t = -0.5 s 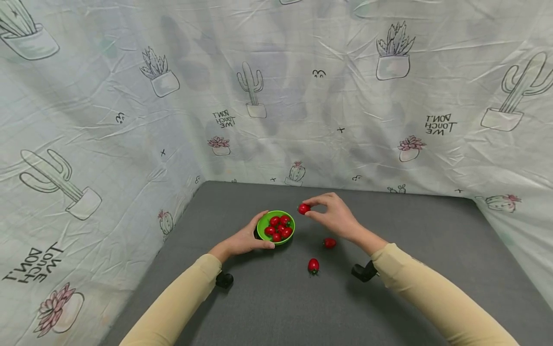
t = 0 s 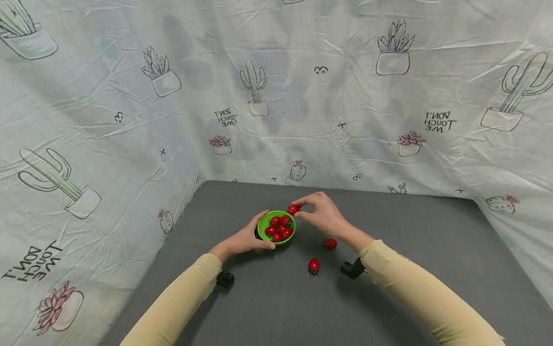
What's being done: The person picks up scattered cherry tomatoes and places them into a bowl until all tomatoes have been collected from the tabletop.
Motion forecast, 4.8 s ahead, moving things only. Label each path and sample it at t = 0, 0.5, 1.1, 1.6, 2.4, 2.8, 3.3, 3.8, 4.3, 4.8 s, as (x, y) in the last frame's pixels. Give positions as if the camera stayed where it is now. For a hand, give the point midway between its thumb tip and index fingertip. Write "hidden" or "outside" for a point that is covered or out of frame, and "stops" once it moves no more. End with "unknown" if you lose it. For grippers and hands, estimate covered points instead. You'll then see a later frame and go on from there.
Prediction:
red cherry tomato: (293, 210) (287, 209) (283, 211) (282, 216) (279, 221) (279, 226) stops
right hand: (291, 211) (284, 210) (281, 212) (280, 218) (277, 221) (281, 227) (283, 225) (295, 222) (305, 224) (319, 222)

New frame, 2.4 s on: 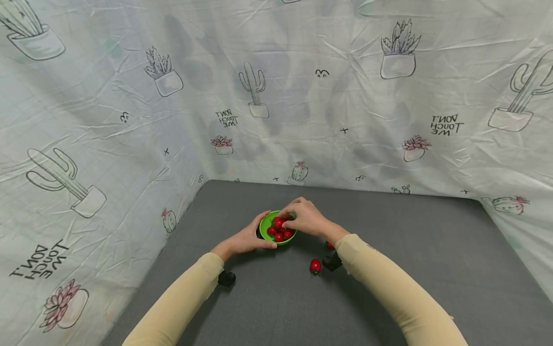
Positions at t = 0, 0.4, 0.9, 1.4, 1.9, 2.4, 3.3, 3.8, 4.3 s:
right hand: (277, 223) (281, 228) (283, 227) (294, 225) (304, 227) (319, 225) (334, 231) (337, 240) (336, 248)

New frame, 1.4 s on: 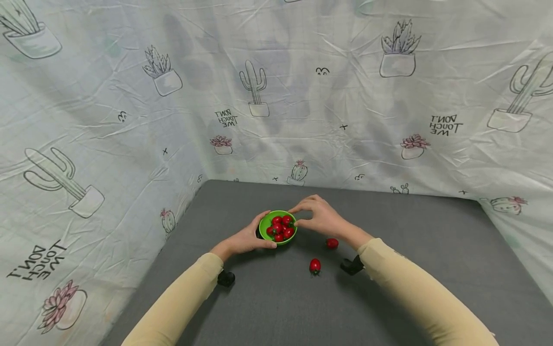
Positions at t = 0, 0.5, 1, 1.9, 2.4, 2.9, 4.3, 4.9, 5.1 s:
right hand: (290, 220) (300, 222) (314, 221) (329, 228) (331, 236) (331, 244) stops

